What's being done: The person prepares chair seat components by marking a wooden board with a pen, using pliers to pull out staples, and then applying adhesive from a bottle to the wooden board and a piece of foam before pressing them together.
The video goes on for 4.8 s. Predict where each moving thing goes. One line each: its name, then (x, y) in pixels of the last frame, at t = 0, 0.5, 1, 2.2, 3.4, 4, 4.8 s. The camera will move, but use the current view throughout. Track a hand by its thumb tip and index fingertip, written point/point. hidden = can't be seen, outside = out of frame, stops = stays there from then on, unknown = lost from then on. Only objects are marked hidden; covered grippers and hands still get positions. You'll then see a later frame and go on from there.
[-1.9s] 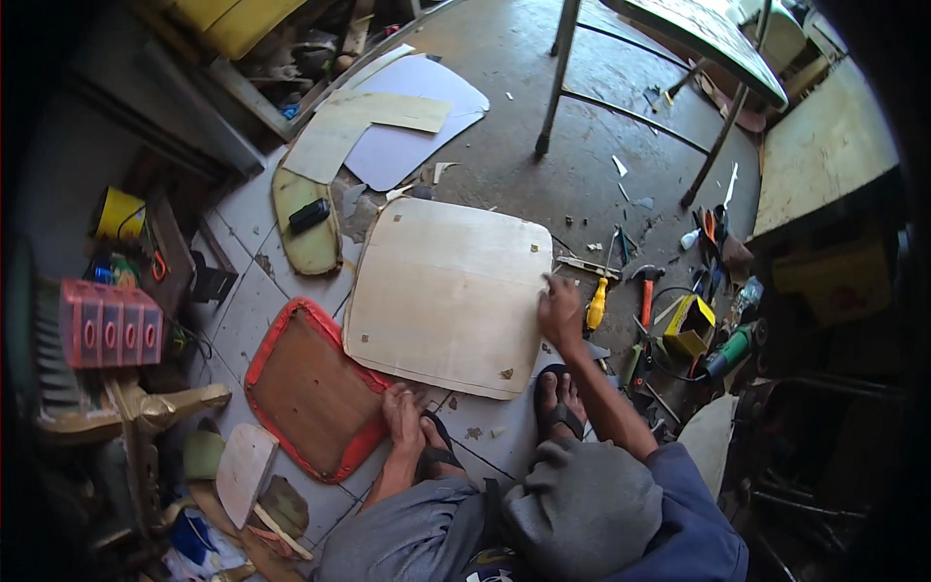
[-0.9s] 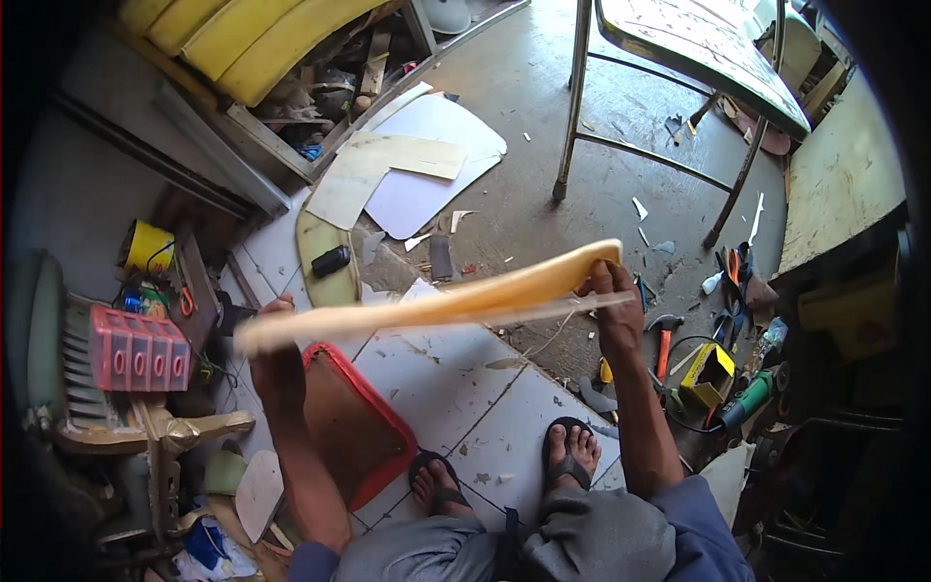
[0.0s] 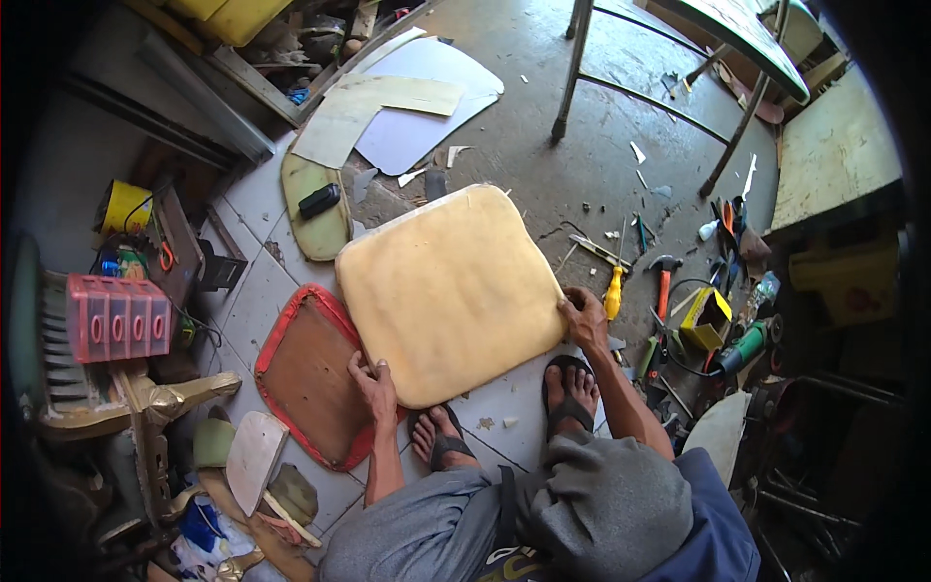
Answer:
yellow foam seat pad: (451, 295) (454, 294) (466, 324) (474, 325) (431, 325) (435, 295) (360, 341)
left hand: (380, 361)/(366, 352) (381, 355)/(370, 352) (389, 308)/(373, 288) (427, 247)/(423, 247) (374, 251)/(368, 247) (347, 313)/(343, 315) (248, 376)/(254, 355)
right hand: (562, 302)/(567, 292) (564, 301)/(571, 295) (525, 271)/(525, 251) (475, 233)/(472, 229) (556, 330)/(568, 315) (525, 313)/(532, 297) (615, 304)/(619, 286)

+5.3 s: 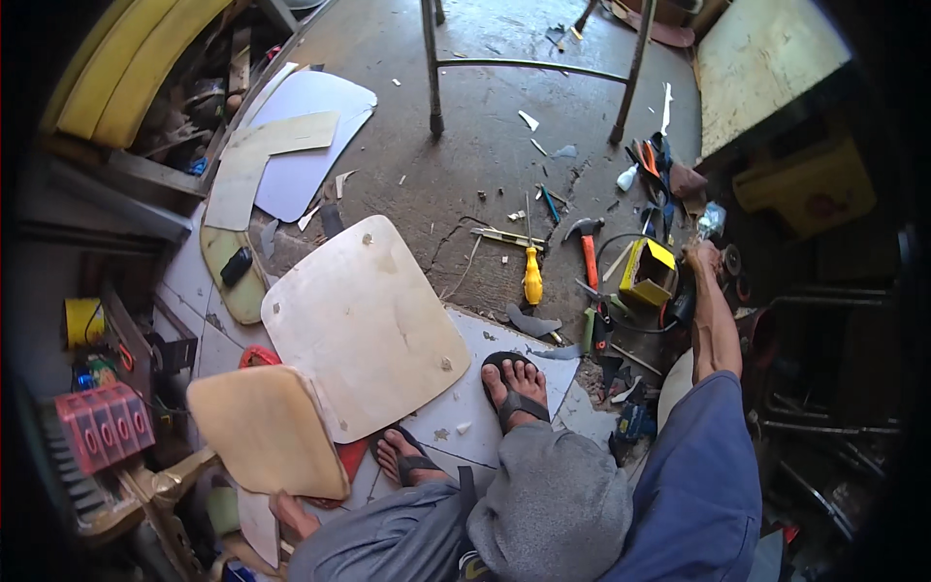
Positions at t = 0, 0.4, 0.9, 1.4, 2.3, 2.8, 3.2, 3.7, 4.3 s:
plastic bottle of amber glue: (708, 228) (660, 205) (352, 352) (341, 361) (292, 380) (262, 400) (255, 406) (301, 375) (351, 368)
small cream glue spreader: hidden hidden hidden (709, 354) (645, 281) (389, 387) (371, 399) (412, 307) (415, 241)
left hand: (277, 489)/(272, 487) (304, 389)/(308, 374) (346, 335)/(356, 335) (316, 343)/(330, 345) (259, 367)/(278, 363) (217, 395)/(245, 386) (209, 402)/(238, 398) (273, 365)/(299, 364) (329, 350)/(356, 351)
right hand: (687, 245)/(704, 249) (625, 244)/(631, 240) (514, 348)/(518, 326) (705, 369)/(716, 362) (620, 291)/(642, 263) (377, 396)/(371, 376) (361, 406)/(351, 394) (405, 310)/(395, 304) (430, 241)/(412, 242)

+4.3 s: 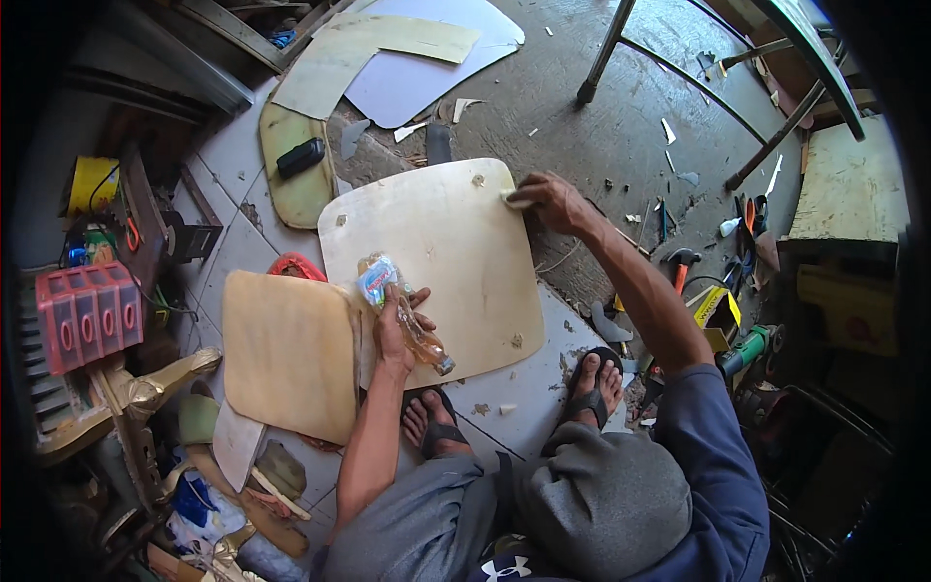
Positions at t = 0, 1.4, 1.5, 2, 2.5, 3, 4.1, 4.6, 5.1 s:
plastic bottle of amber glue: (403, 313) (369, 284) (355, 286) (351, 293) (388, 355) (399, 352) (341, 336) (387, 349) (375, 356)
small cream glue spreader: (516, 199) (484, 336) (464, 344) (464, 344) (558, 233) (489, 332) (447, 369) (387, 209) (363, 222)
left hand: (385, 287)/(411, 294) (322, 268)/(357, 269) (308, 268)/(344, 271) (329, 278)/(346, 273) (372, 328)/(389, 337) (384, 326)/(404, 334) (300, 321)/(329, 320) (367, 326)/(392, 329) (363, 336)/(385, 338)
right hand: (532, 205)/(512, 199) (487, 328)/(480, 321) (468, 335)/(460, 329) (469, 326)/(458, 325) (568, 248)/(560, 236) (502, 349)/(492, 329) (438, 362)/(432, 362) (391, 213)/(386, 208) (374, 222)/(368, 226)

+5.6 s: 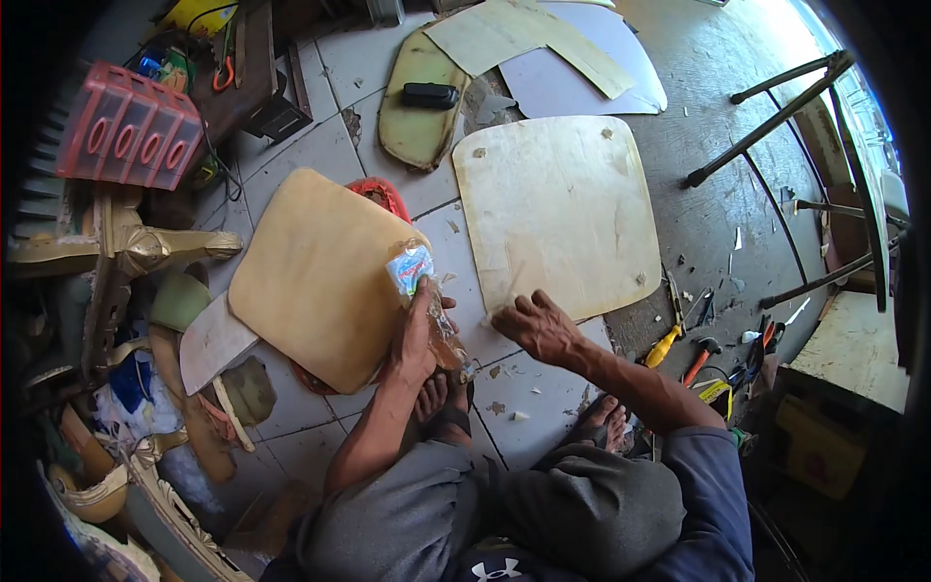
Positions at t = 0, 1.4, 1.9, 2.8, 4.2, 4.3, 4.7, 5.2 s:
pale plywood seat board: (556, 221) (556, 221) (556, 221) (565, 185) (562, 236) stops
plastic bottle of amber glue: (428, 306) (457, 295) (454, 294) (436, 312) (395, 303) (397, 301) (333, 269) (357, 269)
small cream glue spreader: (499, 317) (597, 123) (469, 135) (555, 65) (543, 352) (606, 320) (608, 395) (604, 396)
left hand: (417, 280)/(438, 293) (456, 272)/(463, 275) (452, 272)/(463, 280) (435, 292)/(447, 301) (375, 272)/(401, 278) (376, 271)/(401, 277) (305, 260)/(316, 255) (339, 283)/(337, 276)
right hand: (515, 333)/(505, 324) (592, 125)/(594, 127) (477, 161)/(470, 145) (551, 80)/(551, 79) (557, 366)/(544, 349) (582, 354)/(577, 333) (617, 392)/(630, 368) (635, 383)/(647, 365)

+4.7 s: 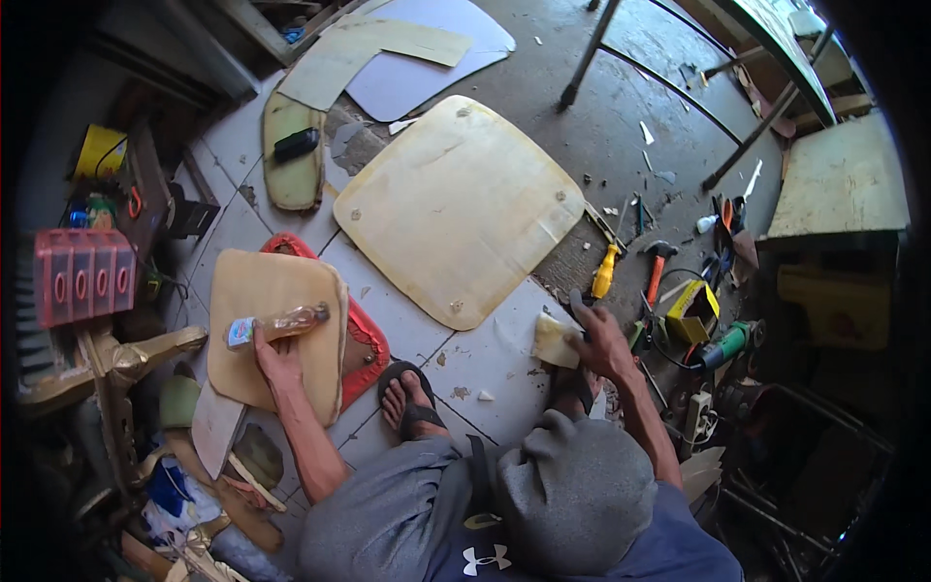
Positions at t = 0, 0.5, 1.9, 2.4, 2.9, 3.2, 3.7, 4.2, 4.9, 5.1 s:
yellow foam seat pad: (276, 335) (276, 335) (253, 354) (278, 328) stops
plastic bottle of amber glue: (278, 326) (292, 318) (444, 227) (344, 368) (269, 384) (232, 384) (200, 403) (250, 361) (305, 329) (299, 332)
small cream glue spreader: (556, 340) (547, 343) (547, 343) (547, 343) (544, 337) (379, 331) (268, 393) (270, 302) (277, 238) (270, 243)
left hand: (251, 328)/(261, 320) (281, 336)/(279, 331) (282, 437)/(281, 425) (325, 363)/(344, 343) (245, 379)/(264, 363) (200, 389)/(224, 368) (172, 410)/(192, 399) (227, 345)/(247, 341) (290, 313)/(306, 305) (281, 312)/(304, 302)
right hand: (573, 334)/(578, 306) (585, 318)/(591, 295) (475, 282)/(464, 253) (443, 370)/(434, 336) (552, 337)/(560, 320) (382, 320)/(394, 303) (274, 379)/(286, 368) (300, 305)/(295, 291) (303, 236)/(294, 237) (302, 243)/(289, 242)

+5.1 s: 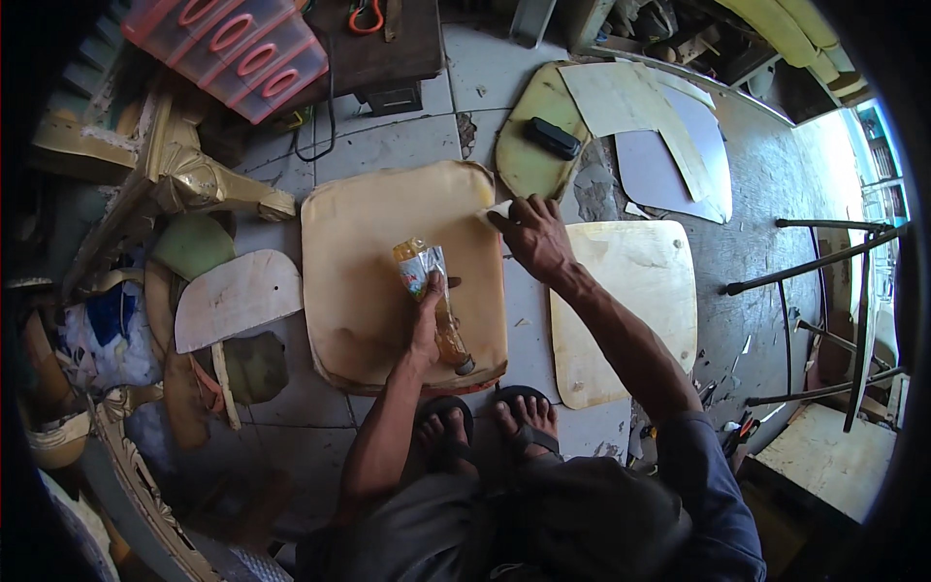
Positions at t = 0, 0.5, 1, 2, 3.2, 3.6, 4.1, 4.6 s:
plastic bottle of amber glue: (432, 304) (430, 301) (398, 296) (432, 314) (430, 314) (433, 313) (435, 310) (375, 314)
small cream glue spreader: (498, 214) (505, 343) (510, 337) (491, 173) (489, 178) (504, 273) (515, 359) (477, 380)
left hand: (435, 275)/(453, 278) (435, 273)/(445, 272) (373, 269)/(397, 281) (431, 286)/(443, 293) (431, 285)/(444, 293) (434, 284)/(446, 287) (431, 282)/(440, 283) (339, 294)/(360, 294)
right hand: (508, 234)/(496, 220) (520, 351)/(503, 335) (508, 348)/(503, 334) (495, 177)/(493, 177) (492, 189)/(491, 183) (512, 288)/(500, 276) (516, 378)/(501, 360) (474, 356)/(466, 350)

